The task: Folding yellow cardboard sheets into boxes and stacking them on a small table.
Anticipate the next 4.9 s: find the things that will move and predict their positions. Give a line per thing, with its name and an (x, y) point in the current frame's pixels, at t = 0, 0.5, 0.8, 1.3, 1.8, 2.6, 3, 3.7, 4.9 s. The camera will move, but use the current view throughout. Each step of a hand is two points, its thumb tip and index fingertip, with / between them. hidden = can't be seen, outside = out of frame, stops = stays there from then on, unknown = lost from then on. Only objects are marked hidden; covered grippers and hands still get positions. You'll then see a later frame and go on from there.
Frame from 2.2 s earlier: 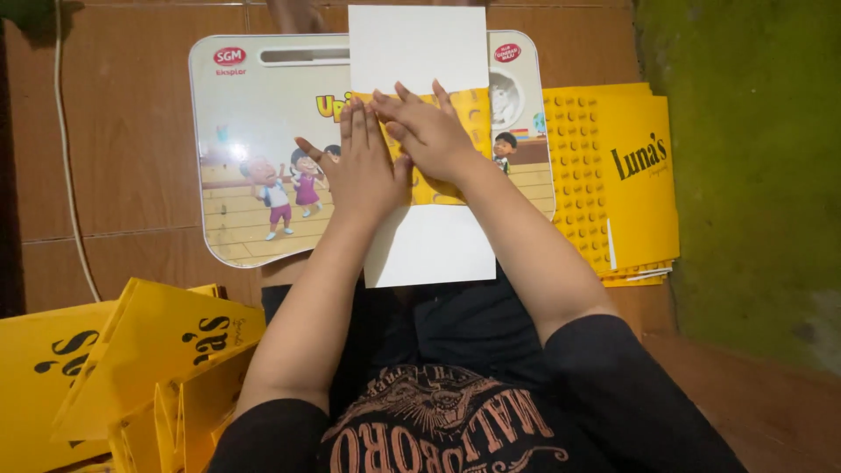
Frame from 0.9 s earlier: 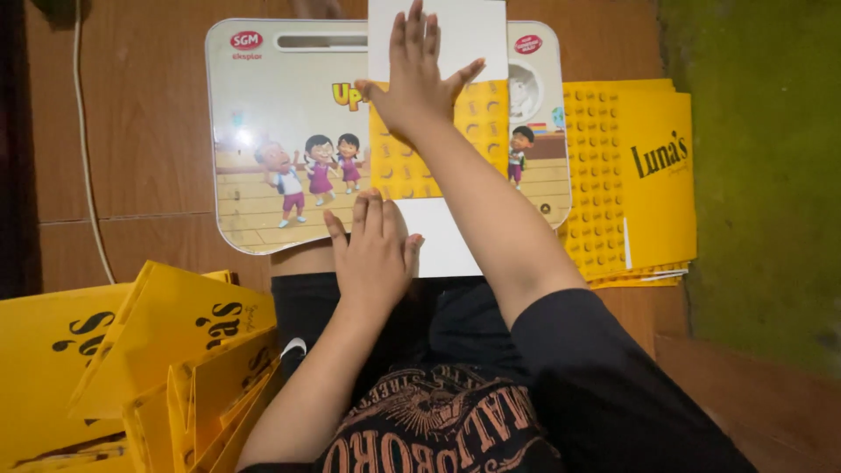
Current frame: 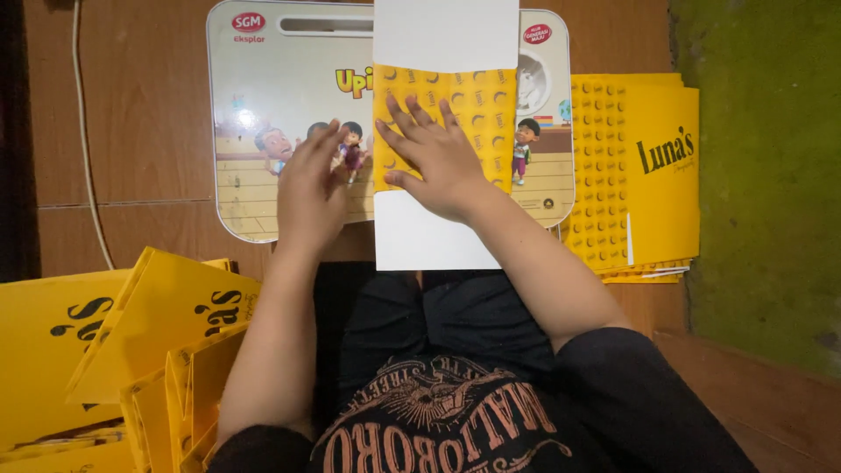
yellow Luna's cardboard box: (444, 131) (448, 129) (448, 124) (443, 112) (438, 115) stops
left hand: (345, 170)/(348, 129) (428, 169)/(390, 114) (418, 221)/(385, 171) (455, 127)/(400, 68) (458, 137)/(401, 64) (461, 140)/(397, 64) (436, 114)/(412, 70) (431, 113)/(410, 71) (426, 93)/(397, 41)
right hand: (383, 173)/(375, 123) (416, 132)/(410, 95) (425, 118)/(417, 80) (472, 95)/(464, 69) (471, 85)/(508, 55) (476, 106)/(514, 62) (472, 116)/(493, 70) (436, 0)/outside (402, 49)/outside

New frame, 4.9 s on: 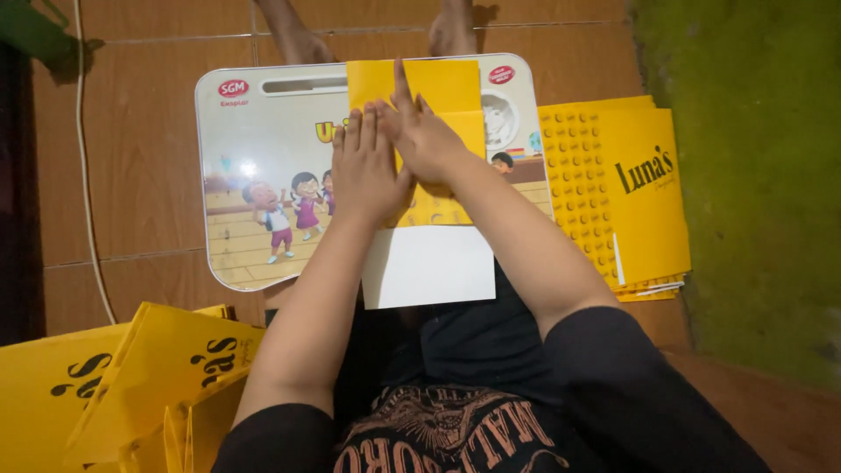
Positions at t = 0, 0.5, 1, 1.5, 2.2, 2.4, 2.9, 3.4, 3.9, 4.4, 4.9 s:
yellow Luna's cardboard box: (420, 177) (421, 174) (425, 180) (421, 179) (418, 175) (426, 173) (426, 146) (424, 135) (423, 135) (414, 138) (409, 149)
left hand: (411, 155)/(379, 111) (413, 154)/(379, 112) (417, 156)/(377, 113) (412, 157)/(373, 112) (416, 152)/(385, 109) (430, 159)/(437, 128) (432, 114)/(423, 126) (460, 156)/(441, 104) (369, 169)/(350, 109) (358, 156)/(337, 113) (318, 177)/(308, 166)
right hand: (384, 119)/(401, 64) (352, 83)/(361, 29) (441, 53)/(494, 11) (453, 75)/(495, 31) (453, 201)/(472, 150) (439, 323)/(415, 251) (462, 188)/(471, 177) (457, 166)/(464, 145) (368, 168)/(386, 128) (456, 151)/(486, 118) (370, 251)/(384, 180)

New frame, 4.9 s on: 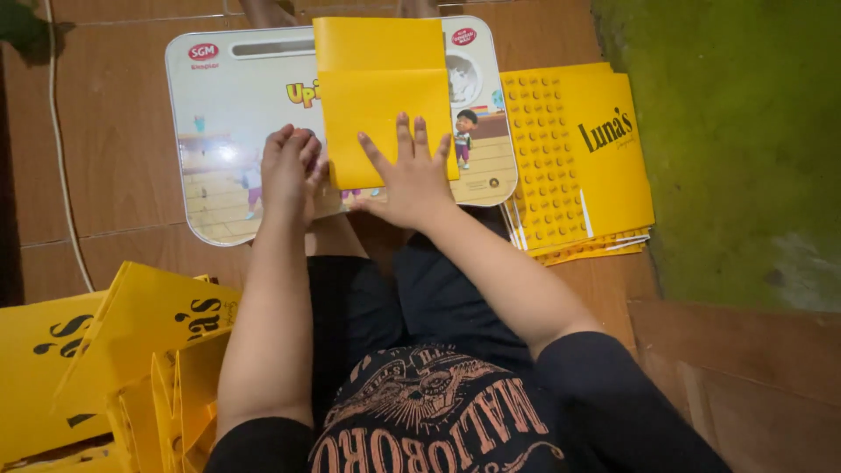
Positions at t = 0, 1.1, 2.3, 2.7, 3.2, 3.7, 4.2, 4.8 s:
yellow Luna's cardboard box: (386, 102) (424, 111) (427, 104) (428, 109) (424, 110) (415, 90) (427, 111) (441, 131)
left hand: (296, 135)/(287, 126) (425, 150)/(407, 113) (388, 58)/(355, 29) (400, 91)/(358, 55) (429, 170)/(387, 130) (447, 198)/(390, 134) (420, 192)/(390, 143) (401, 161)/(366, 144)
right hand: (353, 208)/(363, 136) (467, 181)/(484, 143) (425, 155)/(435, 106) (428, 147)/(439, 102) (432, 148)/(438, 101) (342, 92)/(344, 38) (450, 103)/(479, 52) (487, 166)/(521, 136)

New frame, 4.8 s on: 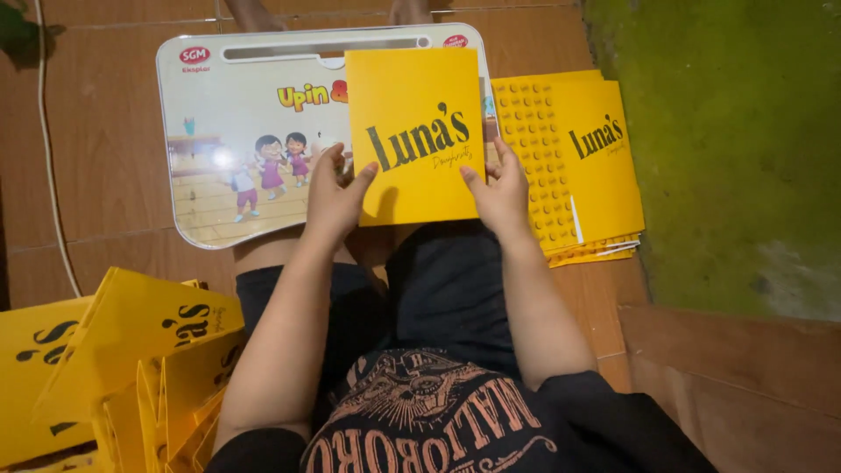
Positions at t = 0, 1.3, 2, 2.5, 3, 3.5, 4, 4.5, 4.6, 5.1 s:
yellow Luna's cardboard box: (415, 137) outside outside outside (24, 367) stops
yellow Luna's cardboard box: (568, 166) (568, 166) (568, 166) (568, 166) (568, 166) (568, 166) (578, 149) (574, 144) (581, 138) (633, 96)
left hand: (376, 166)/(339, 148) outside outside outside (299, 219)/(247, 164) (415, 165)/(398, 114) (543, 102)/(543, 60) (546, 114)/(547, 71) (560, 100)/(567, 62) (563, 49)/(583, 10)
right hand: (464, 172)/(497, 141) (91, 369)/(43, 340) (119, 432)/(75, 406) (118, 414)/(75, 369) (328, 220)/(324, 192) (530, 200)/(543, 187) (580, 214)/(635, 214) (609, 210)/(664, 200) (612, 209)/(668, 199) (716, 160)/(778, 141)

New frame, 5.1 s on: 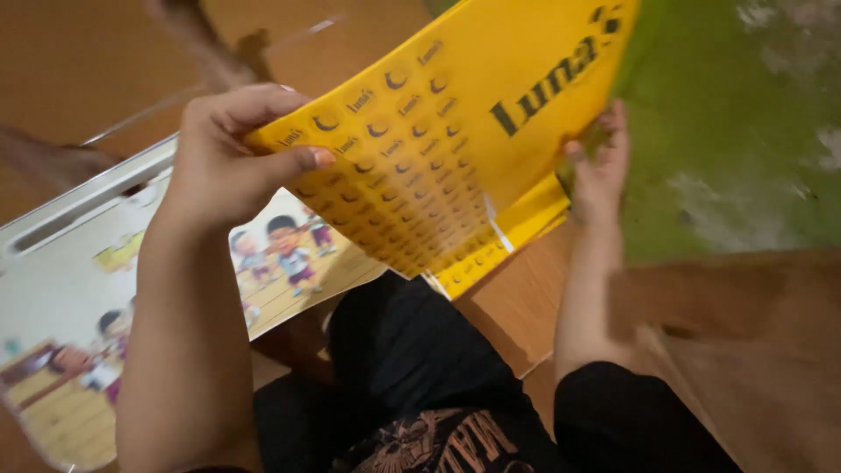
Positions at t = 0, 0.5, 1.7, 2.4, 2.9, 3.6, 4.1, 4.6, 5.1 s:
yellow Luna's cardboard box: (453, 131) (100, 202) (181, 245) (178, 249) (161, 257) (172, 249) (168, 251) outside (40, 281)
left hand: (322, 164)/(319, 124) (66, 383)/(68, 413) (246, 322)/(231, 299) (235, 324)/(242, 311) (217, 323)/(220, 310) (223, 316)/(225, 308) (230, 296)/(228, 257) outside outside
right hand: (566, 146)/(612, 106) (360, 156)/(349, 129) (287, 341)/(260, 325) (247, 360)/(250, 317) (213, 351)/(212, 305) (212, 327)/(205, 281) (189, 323)/(181, 275) (189, 280)/(216, 315) (234, 230)/(195, 217)

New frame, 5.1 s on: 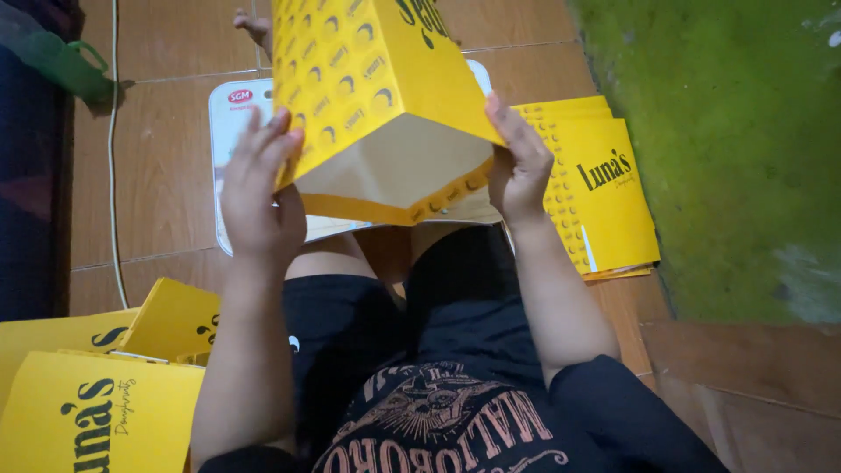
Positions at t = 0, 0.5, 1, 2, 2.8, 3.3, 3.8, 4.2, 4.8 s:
yellow Luna's cardboard box: (384, 99) (388, 106) (381, 121) (383, 122) (377, 127) (383, 120) (367, 117) (369, 120) (413, 104)
left hand: (271, 167)/(300, 133) (279, 195)/(326, 182) (355, 218)/(336, 190) (413, 194)/(368, 147) (308, 199)/(268, 170) (316, 212)/(291, 180) (299, 200)/(273, 172) (273, 198)/(239, 164) (412, 179)/(279, 58)
right hand: (497, 129)/(486, 102) (519, 158)/(494, 144) (474, 221)/(473, 182) (429, 44)/(457, 9) (411, 224)/(398, 181) (223, 115)/(233, 80) (436, 223)/(432, 175) (478, 187)/(462, 180) (464, 163)/(507, 141)

